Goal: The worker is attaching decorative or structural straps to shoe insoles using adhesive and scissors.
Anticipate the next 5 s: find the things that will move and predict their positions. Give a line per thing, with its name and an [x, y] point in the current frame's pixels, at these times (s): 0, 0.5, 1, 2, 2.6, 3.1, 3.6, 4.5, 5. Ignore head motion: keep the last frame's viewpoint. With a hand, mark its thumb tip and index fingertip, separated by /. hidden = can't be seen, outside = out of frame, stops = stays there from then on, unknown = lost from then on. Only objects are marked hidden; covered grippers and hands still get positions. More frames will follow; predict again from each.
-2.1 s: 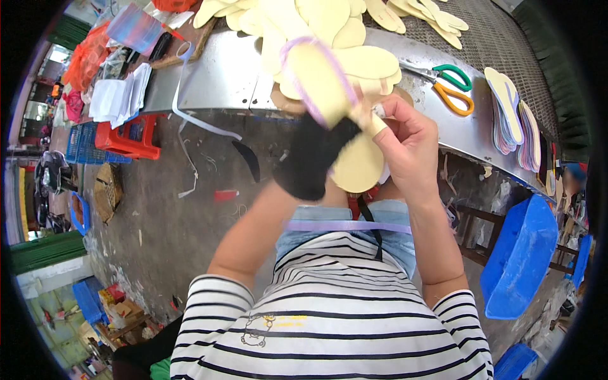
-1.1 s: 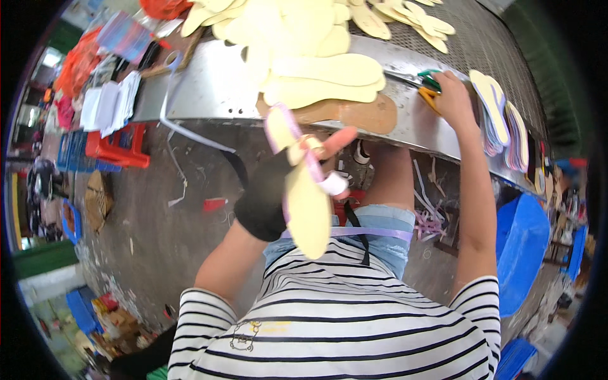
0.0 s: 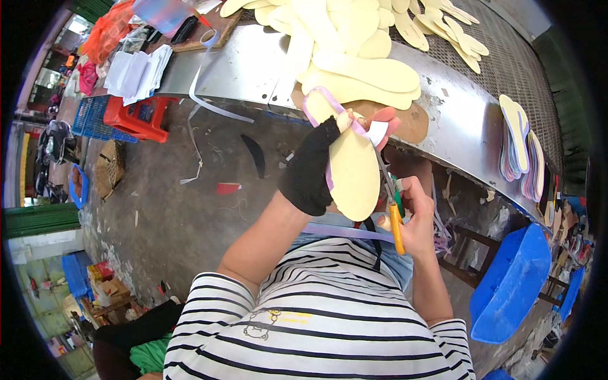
yellow insole with purple trim: [346, 157] [372, 137] [386, 134] [400, 166] [396, 160] [400, 197] [397, 156] [450, 115] [446, 135]
scissors with orange and green handles: [392, 198] [464, 120] stops
purple trim strip: [344, 112] [367, 101] [393, 100] [412, 159] [410, 149] [413, 176] [407, 128] [454, 119] [448, 130]
purple trim strip: hidden hidden hidden hidden hidden hidden hidden [389, 187] [388, 172]
left hand: [347, 113]/[370, 108] [383, 129]/[381, 122] [401, 138]/[396, 137] [397, 94]/[403, 93] [408, 100]/[411, 104] [396, 120]/[399, 126] [389, 91]/[393, 104] [410, 169]/[414, 172] [424, 144]/[426, 145]
right hand: [373, 216]/[398, 200] [442, 141]/[450, 144] [395, 165]/[406, 163] [407, 139]/[410, 153] [394, 172]/[403, 181] [416, 151]/[402, 158] [402, 164]/[402, 175] [448, 119]/[440, 115] [449, 143]/[443, 133]

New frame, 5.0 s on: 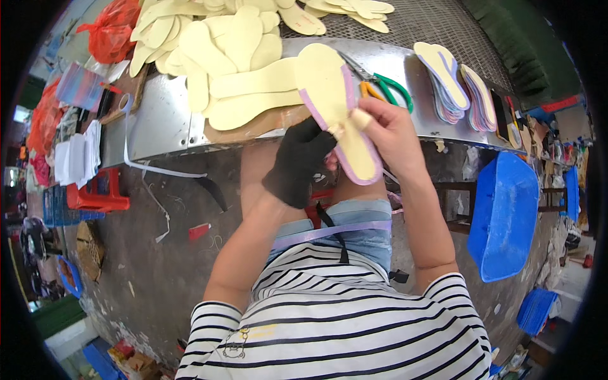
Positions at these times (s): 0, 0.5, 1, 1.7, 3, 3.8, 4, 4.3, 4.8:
yellow insole with purple trim: [337, 112] [322, 93] [442, 66] [434, 64] hidden hidden hidden hidden hidden
yellow insole: [255, 80] [255, 80] [255, 80] [255, 80] [145, 101] [180, 135] [205, 126] [248, 130] [242, 137]
purple trim strip: [353, 103] [332, 91] [440, 68] hidden hidden hidden hidden hidden hidden
purple trim strip: [307, 169] [302, 156] [298, 144] [320, 112] [307, 112] [291, 144] [311, 147] [303, 117] [298, 128]
left hand: [332, 127]/[339, 126] [318, 115]/[323, 111] [290, 126]/[303, 120] [316, 131]/[320, 125] [153, 94]/[151, 89] [186, 126]/[187, 110] [211, 116]/[208, 100] [267, 131]/[259, 112] [271, 138]/[260, 117]
right hand: [358, 115]/[351, 108] [353, 132]/[349, 134] [442, 82]/[454, 71] [327, 120]/[318, 110] [301, 100]/[296, 98] [294, 129]/[284, 125] [315, 144]/[307, 139] [312, 115]/[306, 109] [289, 111]/[288, 106]

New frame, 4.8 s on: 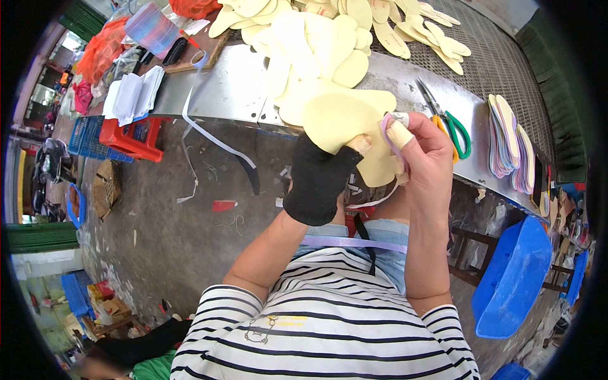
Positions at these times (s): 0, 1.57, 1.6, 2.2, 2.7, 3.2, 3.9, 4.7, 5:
yellow insole: [353, 133] [318, 115] [311, 111] [324, 114] [326, 115] [354, 140] [341, 191] [354, 173] [351, 165]
purple trim strip: [391, 142] [357, 126] [352, 125] [361, 145] [370, 139] [389, 147] [395, 157] [372, 119] [366, 107]
left hand: [363, 142]/[358, 119] [345, 107]/[356, 100] [338, 102]/[352, 96] [361, 114]/[370, 110] [365, 111]/[369, 100] [331, 117]/[320, 72] [375, 190]/[375, 185] [379, 141]/[375, 129] [376, 120]/[375, 109]
right hand: [390, 125]/[388, 120] [373, 139]/[368, 137] [377, 144]/[371, 140] [373, 169]/[372, 173] [372, 156]/[370, 163] [399, 161]/[398, 156] [435, 172]/[436, 161] [376, 159]/[374, 158] [366, 163]/[365, 163]

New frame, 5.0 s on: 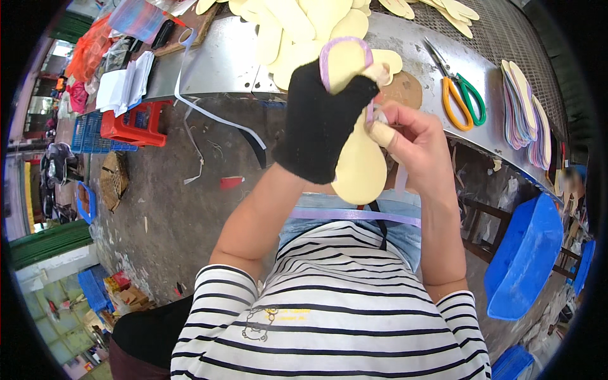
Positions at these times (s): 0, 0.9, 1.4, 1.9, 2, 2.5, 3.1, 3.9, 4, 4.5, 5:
scissors with orange and green handles: [455, 86] [455, 86] [453, 85] [391, 201] [387, 203] [439, 162] [457, 80] stops
yellow insole: [355, 128] [338, 99] [318, 162] [302, 172] [308, 177] [323, 168] [343, 99] [396, 147] [399, 153] [387, 143] [396, 148]
purple trim strip: [368, 62] [347, 64] [330, 138] [317, 147] [321, 151] [321, 118] [338, 62] [416, 130] [418, 137] [405, 143] [413, 123]
left hand: [380, 75]/[378, 64] [359, 102]/[358, 93] [327, 130]/[334, 133] [310, 137]/[316, 145] [313, 139]/[319, 148] [330, 138]/[337, 137] [360, 93]/[360, 86] [404, 158]/[396, 156] [405, 137]/[401, 138] [385, 70]/[390, 74] [404, 76]/[406, 81]
right hand: [372, 126]/[370, 126] [375, 132]/[374, 130] [463, 98]/[472, 82] [383, 223]/[403, 196] [376, 224]/[398, 196] [436, 165]/[452, 165] [398, 128]/[397, 141] [424, 86]/[422, 93] [419, 88]/[420, 98] [397, 110]/[400, 118] [393, 131]/[391, 133]

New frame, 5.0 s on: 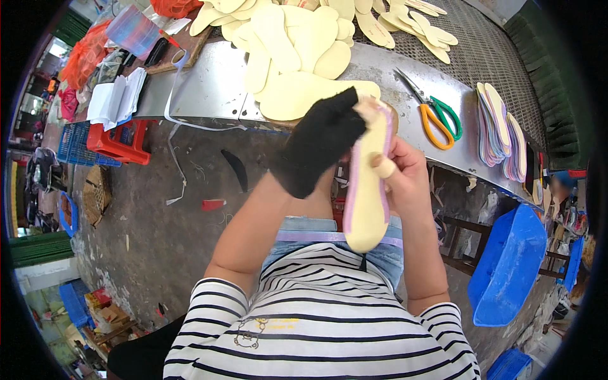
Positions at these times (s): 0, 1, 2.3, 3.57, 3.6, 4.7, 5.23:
yellow insole: [369, 176] [358, 181] [361, 176] [497, 106] [497, 106] hidden hidden
purple trim strip: [386, 152] [384, 172] [387, 177] hidden hidden hidden hidden
long lavender strip: [168, 116] [168, 116] [168, 116] [168, 116] [168, 116] [170, 98] [239, 139]
left hand: [377, 111]/[380, 113] [372, 153]/[367, 157] [344, 173]/[343, 176] [253, 156]/[252, 156] [243, 148]/[242, 147] [183, 92]/[173, 88] [283, 189]/[283, 174]
right hand: [367, 160]/[366, 161] [396, 126]/[391, 133] [413, 122]/[404, 127] [442, 176]/[446, 168] [435, 179]/[436, 170] [333, 180]/[329, 170] [305, 153]/[295, 156]

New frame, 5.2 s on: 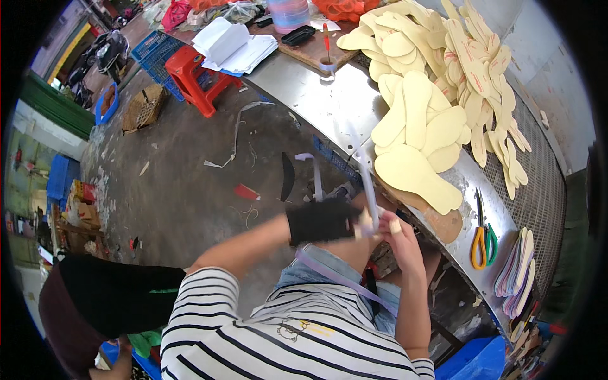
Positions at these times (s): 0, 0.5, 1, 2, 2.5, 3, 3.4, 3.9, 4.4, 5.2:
scissors with orange and green handles: [483, 234] [483, 234] [483, 234] [478, 281] [410, 321] [415, 311] [487, 243] [499, 233] stops
yellow insole: [416, 178] [416, 178] [416, 178] [416, 178] [416, 178] [416, 178] [416, 178] [417, 179] [438, 195] [493, 206]
long lavender strip: [369, 190] [384, 215] [346, 187] [402, 287] [412, 292] [393, 290] [421, 252] [409, 278] [432, 269] [427, 272]
left hand: [356, 238]/[360, 226] [331, 120]/[320, 113] [289, 35]/[282, 30] [414, 275]/[416, 276] [405, 273]/[419, 266] [400, 275]/[410, 268] [453, 288]/[459, 283] [414, 158]/[423, 147] [399, 123]/[392, 123] [419, 183]/[403, 180]
right hand: [388, 220]/[374, 215] [388, 248]/[386, 242] [430, 268]/[431, 261] [462, 279]/[466, 273] [394, 328]/[409, 323] [396, 321]/[408, 321] [483, 264]/[494, 253] [478, 237]/[480, 226] [480, 239]/[477, 239] [489, 249]/[487, 251]

